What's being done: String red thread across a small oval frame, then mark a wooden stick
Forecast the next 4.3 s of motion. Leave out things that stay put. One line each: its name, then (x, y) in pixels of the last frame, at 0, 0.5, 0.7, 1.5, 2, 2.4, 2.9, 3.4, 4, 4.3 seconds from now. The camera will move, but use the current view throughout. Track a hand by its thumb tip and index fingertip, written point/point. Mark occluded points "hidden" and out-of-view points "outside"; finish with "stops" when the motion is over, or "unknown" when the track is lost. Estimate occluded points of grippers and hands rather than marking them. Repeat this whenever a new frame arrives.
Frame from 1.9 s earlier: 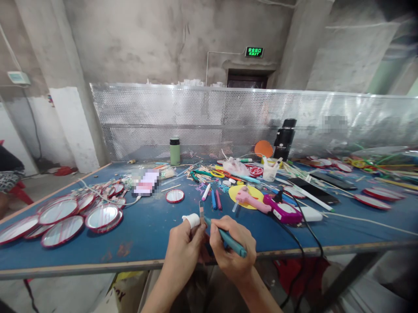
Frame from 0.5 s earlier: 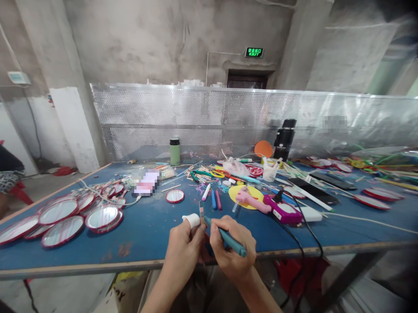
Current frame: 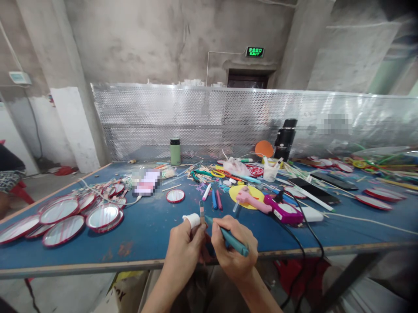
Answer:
teal marker pen: (230, 238) (229, 240) (227, 239) (226, 239) (226, 238) (227, 239) (225, 240) (228, 239) (238, 237) (238, 231)
left hand: (210, 223)/(206, 237) (210, 222)/(207, 236) (210, 223)/(206, 236) (209, 223)/(204, 237) (209, 223)/(204, 238) (208, 223)/(202, 238) (210, 223)/(204, 238) (210, 222)/(206, 236) (212, 222)/(209, 226) (212, 221)/(208, 228)
right hand: (217, 225)/(213, 226) (216, 225)/(213, 227) (215, 226)/(212, 227) (212, 226)/(208, 225) (213, 226)/(209, 226) (214, 228)/(209, 227) (213, 227)/(209, 227) (216, 226)/(211, 226) (224, 223)/(219, 225) (225, 219)/(220, 222)

